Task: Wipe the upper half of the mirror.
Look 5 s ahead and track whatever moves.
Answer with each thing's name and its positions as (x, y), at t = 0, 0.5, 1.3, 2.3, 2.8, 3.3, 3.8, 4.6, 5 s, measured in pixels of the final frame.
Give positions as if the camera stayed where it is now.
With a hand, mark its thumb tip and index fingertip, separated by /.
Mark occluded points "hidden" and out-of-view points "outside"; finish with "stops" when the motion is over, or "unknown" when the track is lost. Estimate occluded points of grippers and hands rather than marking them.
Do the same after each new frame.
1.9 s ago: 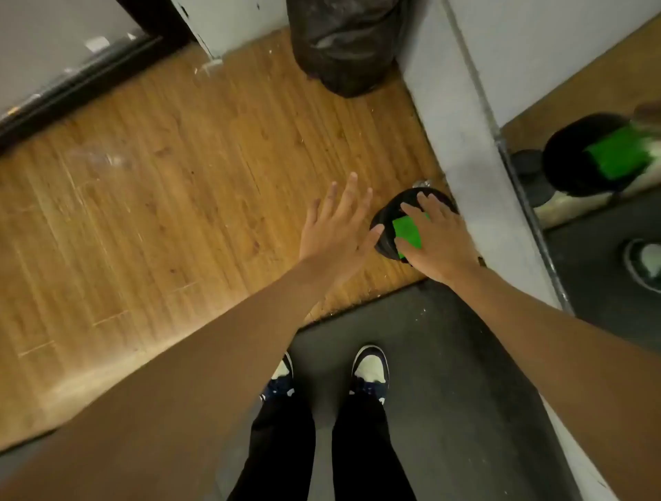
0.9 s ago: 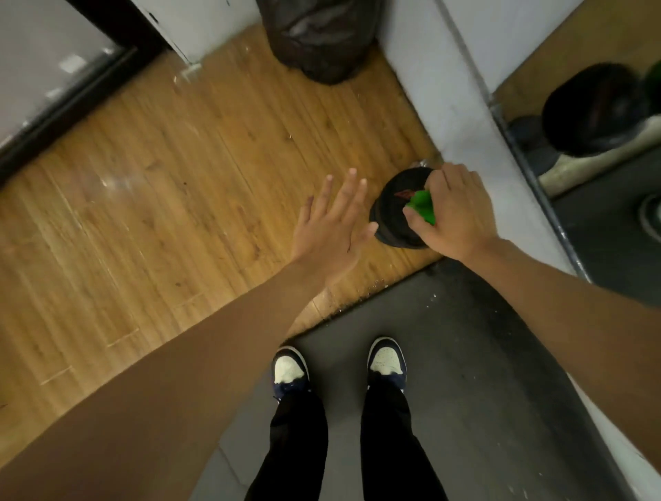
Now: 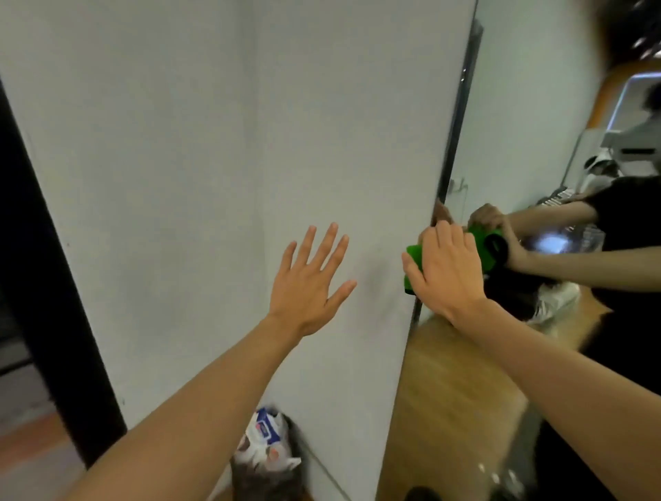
green cloth: (432, 267) outside outside outside outside outside outside outside outside
left hand: (352, 276)/(342, 239) (484, 58)/outside outside outside outside outside outside outside outside
right hand: (407, 249)/(429, 252) outside outside outside outside outside outside outside outside

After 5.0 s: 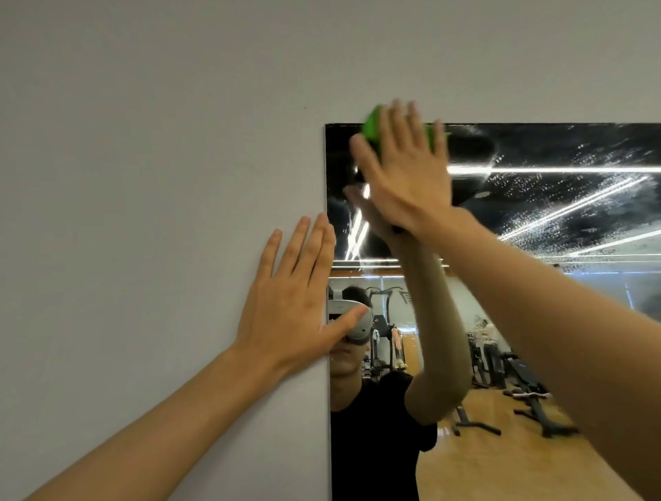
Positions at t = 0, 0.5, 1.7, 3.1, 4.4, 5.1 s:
green cloth: (403, 136) (440, 147) (372, 223) (404, 140) (371, 226) (486, 153)
left hand: (363, 298)/(329, 224) (362, 294)/(320, 221) (350, 289)/(321, 225) (357, 298)/(322, 227) (358, 298)/(322, 227) (352, 297)/(319, 225)
right hand: (351, 146)/(382, 104) (395, 142)/(428, 109) (352, 240)/(336, 200) (375, 138)/(382, 103) (364, 245)/(339, 207) (457, 160)/(466, 116)

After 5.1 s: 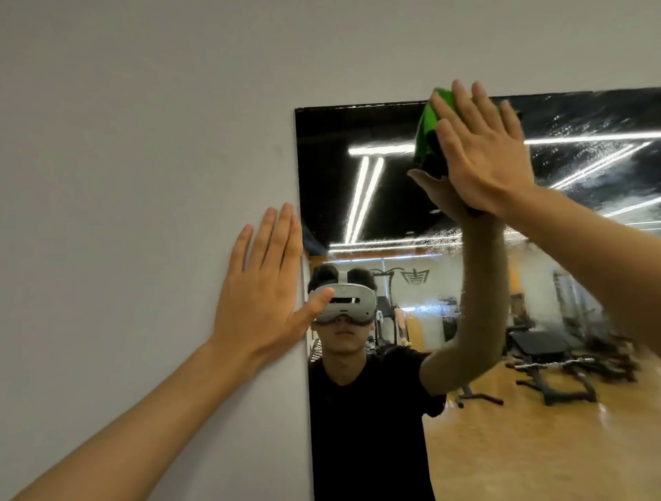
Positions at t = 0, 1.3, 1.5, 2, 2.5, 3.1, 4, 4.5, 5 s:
green cloth: (460, 129) (443, 129) (577, 121) (502, 189) (456, 215) (494, 178) (517, 104) (580, 118) (482, 132)
left hand: (329, 282)/(294, 212) (436, 241)/(392, 179) (438, 241)/(391, 181) (412, 250)/(387, 182) (414, 245)/(387, 179) (436, 243)/(390, 179) (430, 246)/(393, 181) stops
right hand: (430, 138)/(439, 91) (415, 150)/(404, 102) (552, 124)/(555, 79) (484, 201)/(462, 157) (442, 240)/(420, 192) (475, 194)/(461, 150) (487, 106)/(495, 67) (558, 118)/(562, 78) (462, 141)/(449, 100)

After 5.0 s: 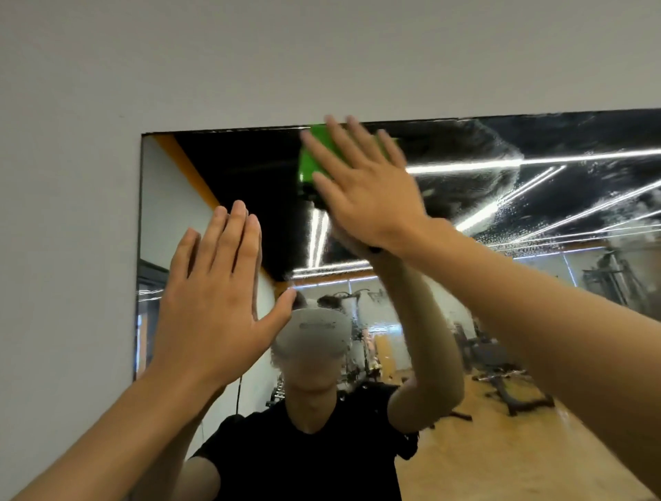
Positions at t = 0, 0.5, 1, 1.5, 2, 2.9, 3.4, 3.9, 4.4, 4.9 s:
green cloth: (344, 160) (325, 217) (365, 185) (411, 124) (486, 152) (426, 202) (532, 178) (563, 171) (490, 133) (493, 135)
left hand: (290, 284)/(249, 215) (294, 284)/(250, 213) (291, 284)/(249, 215) (291, 285)/(249, 216) (293, 285)/(250, 214) (292, 287)/(248, 214) (419, 225)/(366, 187) (478, 222)/(446, 170) (470, 222)/(444, 169) (470, 222)/(441, 170)
right hand: (319, 170)/(310, 128) (299, 239)/(290, 192) (330, 199)/(337, 151) (384, 119)/(399, 86) (461, 145)/(480, 111) (398, 220)/(393, 173) (503, 189)/(502, 148) (544, 190)/(522, 147) (471, 147)/(459, 105) (472, 147)/(468, 102)

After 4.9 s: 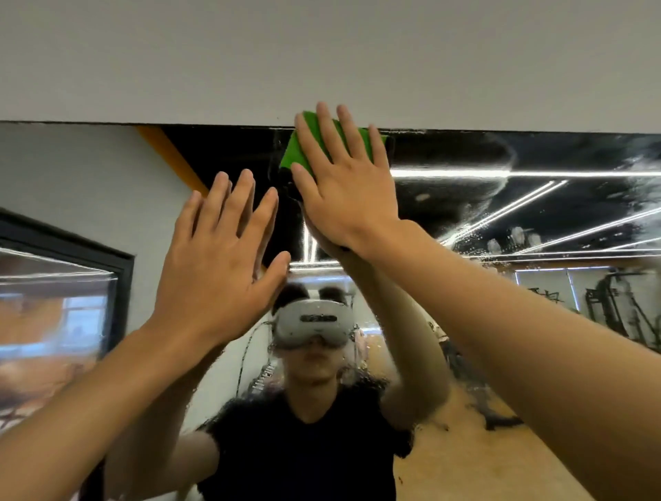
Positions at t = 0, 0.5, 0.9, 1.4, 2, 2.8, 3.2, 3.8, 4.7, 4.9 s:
green cloth: (330, 150) (454, 162) (487, 193) (511, 240) (518, 253) (443, 156) (431, 212) (514, 197) (343, 195) (466, 183)
right hand: (297, 162)/(304, 111) (425, 162)/(447, 122) (461, 198)/(475, 153) (484, 249)/(504, 202) (485, 256)/(519, 214) (420, 158)/(425, 116) (410, 228)/(405, 180) (492, 199)/(502, 155) (313, 214)/(306, 164) (435, 187)/(446, 143)

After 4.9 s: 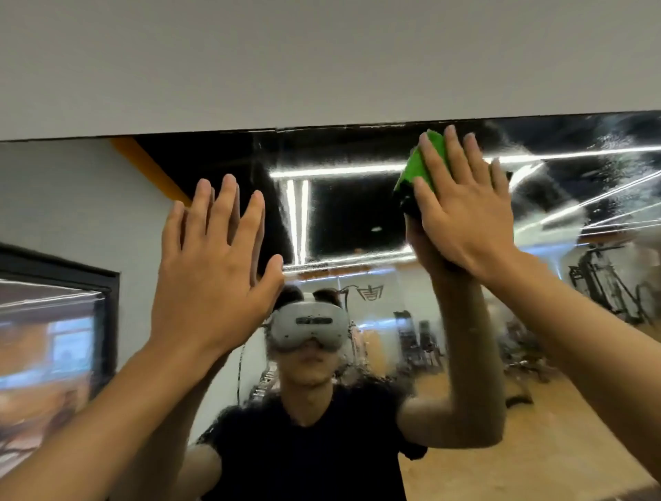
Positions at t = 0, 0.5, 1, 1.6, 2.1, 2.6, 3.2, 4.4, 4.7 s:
green cloth: (446, 174) (422, 200) (356, 186) (456, 165) (463, 166) (597, 154) (515, 147) (543, 211) (559, 159)
left hand: (274, 250)/(249, 191) (275, 252)/(251, 191) (273, 252)/(249, 190) (319, 249)/(294, 204) (427, 232)/(390, 181) (421, 235)/(388, 184) stops
right hand: (417, 179)/(424, 135) (396, 211)/(397, 164) (331, 207)/(316, 157) (431, 172)/(431, 129) (434, 180)/(432, 132) (573, 162)/(565, 121) (492, 157)/(483, 113) (520, 232)/(509, 183) (532, 160)/(549, 119)

